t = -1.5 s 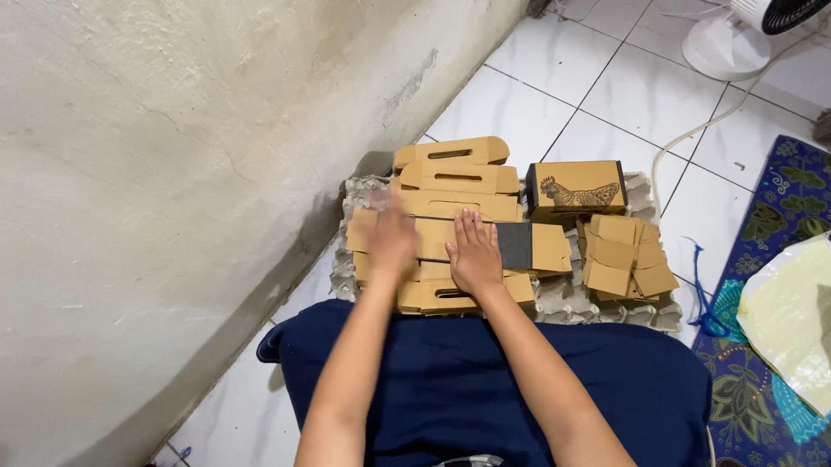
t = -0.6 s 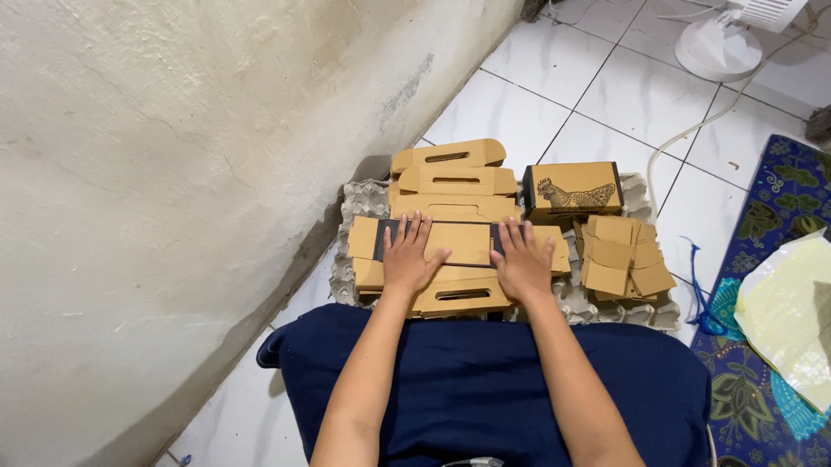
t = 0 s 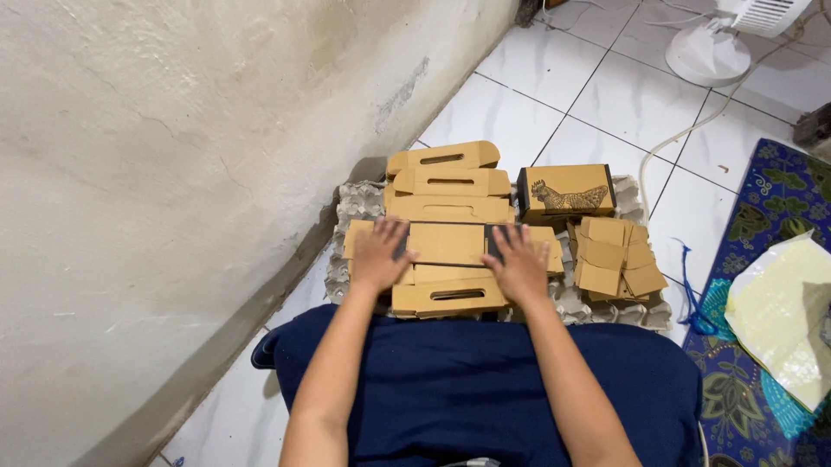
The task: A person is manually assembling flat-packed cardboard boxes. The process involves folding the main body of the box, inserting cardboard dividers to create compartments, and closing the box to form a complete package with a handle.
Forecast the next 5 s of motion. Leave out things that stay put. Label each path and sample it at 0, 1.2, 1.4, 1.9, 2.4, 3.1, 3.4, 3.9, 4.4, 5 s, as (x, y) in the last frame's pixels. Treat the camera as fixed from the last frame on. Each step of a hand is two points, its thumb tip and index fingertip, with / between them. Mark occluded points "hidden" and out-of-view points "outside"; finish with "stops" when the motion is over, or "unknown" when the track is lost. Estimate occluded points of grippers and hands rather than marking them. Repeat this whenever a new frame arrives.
flat brown cardboard box blank with chicken print: (449, 240) (445, 237) (451, 216) (448, 225) (446, 221) (448, 221) (449, 222) (458, 241) (457, 246) (453, 249)
left hand: (418, 251)/(408, 222) (371, 252)/(381, 256) (366, 217)/(372, 225) (374, 259)/(377, 250) (433, 237)/(427, 221) (455, 253)/(443, 227) (455, 255)/(442, 226) (447, 285)/(434, 294) (458, 235)/(450, 213) (447, 240)/(446, 215)
right hand: (480, 255)/(492, 231) (526, 257)/(529, 251) (542, 232)/(546, 226) (525, 238)/(522, 238) (510, 221)/(501, 208) (482, 176)/(495, 154) (498, 178)/(492, 160) (515, 219)/(511, 216) (524, 235)/(504, 228) (431, 239)/(442, 211)

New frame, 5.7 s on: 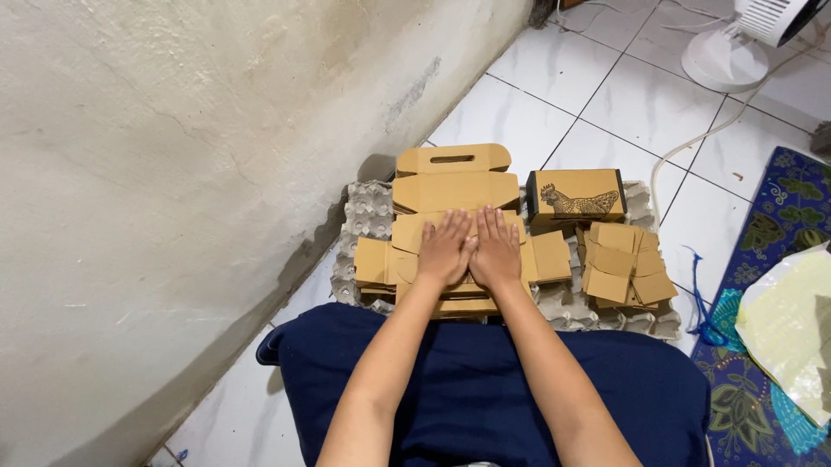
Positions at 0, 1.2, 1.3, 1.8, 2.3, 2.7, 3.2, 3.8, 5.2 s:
flat brown cardboard box blank with chicken print: (460, 252) (461, 255) (461, 256) (463, 257) (460, 258) (460, 259) (458, 259) (460, 246) (464, 222)
left hand: (477, 239)/(472, 217) (463, 239)/(450, 217) (475, 241)/(474, 223) (437, 247)/(435, 223) (440, 240)/(429, 220) (471, 276)/(432, 213) (426, 282)/(419, 218) (418, 203)/(403, 208) (372, 144)/(405, 175)
right hand: (469, 241)/(478, 214) (466, 243)/(480, 216) (471, 245)/(479, 217) (427, 245)/(429, 222) (477, 236)/(489, 215) (467, 271)/(501, 213) (481, 277)/(485, 223) (505, 193)/(523, 174) (536, 143)/(535, 138)

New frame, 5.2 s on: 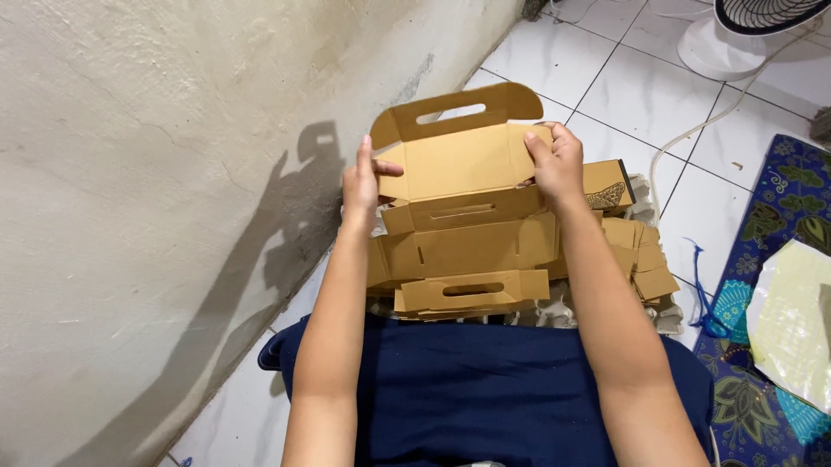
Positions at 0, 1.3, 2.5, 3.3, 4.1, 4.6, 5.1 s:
flat brown cardboard box blank with chicken print: (460, 214) (463, 258) (471, 275) stops
left hand: (365, 139)/(399, 168) (461, 249)/(448, 224) (449, 216)/(430, 211) (456, 236)/(439, 212) (456, 236)/(426, 213) (465, 242)/(452, 217) (449, 238)/(426, 217)
right hand: (530, 132)/(528, 127) (478, 188)/(475, 179) (475, 232)/(478, 216) (457, 239)/(477, 205) (463, 236)/(494, 205) (452, 249)/(440, 216) (457, 226)/(483, 204)

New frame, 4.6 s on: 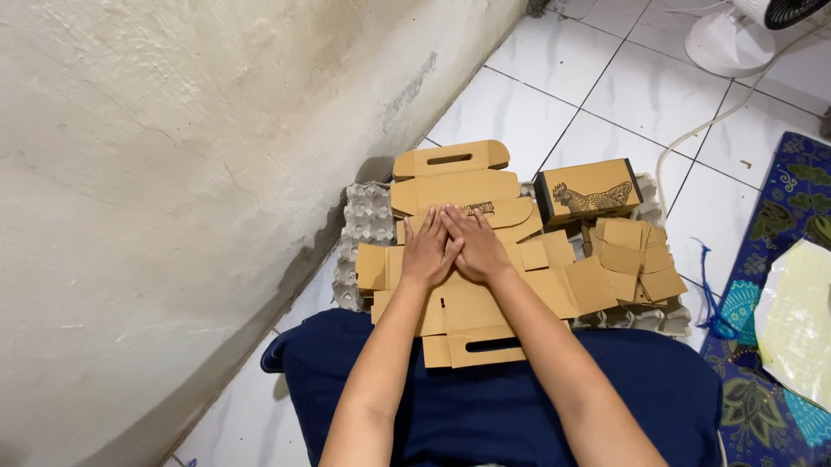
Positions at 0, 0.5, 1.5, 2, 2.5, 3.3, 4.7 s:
flat brown cardboard box blank with chicken print: (473, 276) (471, 275) (471, 273) (469, 273) (477, 267) (440, 208) (418, 234)
left hand: (465, 240)/(452, 215) (449, 237)/(426, 216) (430, 232)/(424, 210) (430, 234)/(423, 211) (432, 224)/(426, 212) (361, 223)/(361, 225) (472, 247)/(465, 219)
right hand: (451, 247)/(440, 214) (457, 225)/(482, 202) (468, 223)/(499, 190) (462, 225)/(483, 199) (538, 222)/(550, 208) (512, 239)/(540, 217) (490, 280)/(486, 238)

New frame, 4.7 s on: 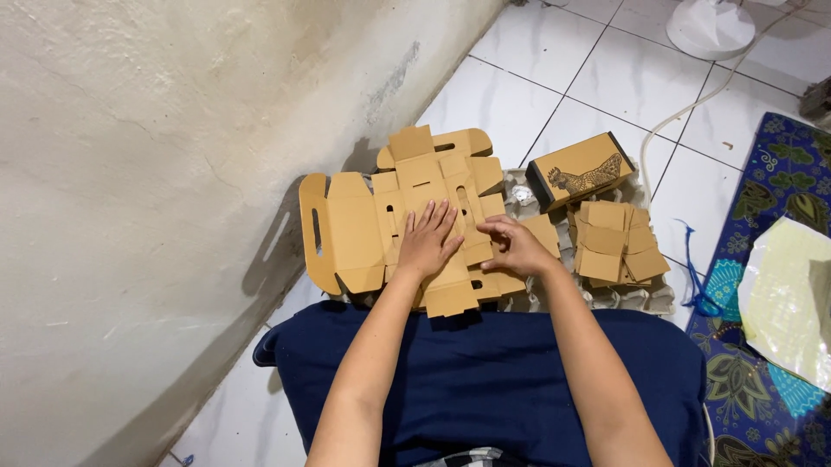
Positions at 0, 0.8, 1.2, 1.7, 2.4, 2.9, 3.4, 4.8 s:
flat brown cardboard box blank with chicken print: (409, 227) (410, 229) (409, 230) (410, 229) (407, 229) (409, 231) (407, 239) (406, 247)
right hand: (482, 270)/(477, 229) (472, 233)/(485, 217) (465, 248)/(475, 225) (478, 248)/(477, 226) (483, 245)/(476, 223) (478, 251)/(482, 232) (478, 206)/(483, 190) (464, 209)/(455, 202)

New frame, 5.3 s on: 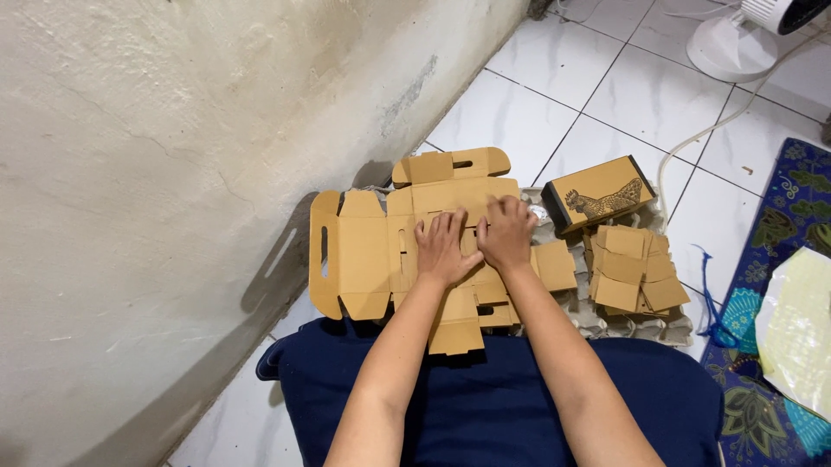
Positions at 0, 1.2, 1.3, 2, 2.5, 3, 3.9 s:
flat brown cardboard box blank with chicken print: (418, 254) (416, 253) (416, 254) (425, 243) (423, 231) stops
left hand: (481, 255)/(463, 212) (478, 256)/(458, 209) (477, 257)/(459, 210) (450, 244)/(446, 217) (452, 240)/(440, 210) (449, 263)/(444, 281) (452, 289)/(443, 271)
right hand: (484, 220)/(488, 200) (476, 224)/(484, 219) (473, 222)/(472, 210) (487, 212)/(485, 200) (510, 295)/(474, 275) (478, 283)/(482, 289) (458, 290)/(469, 270)

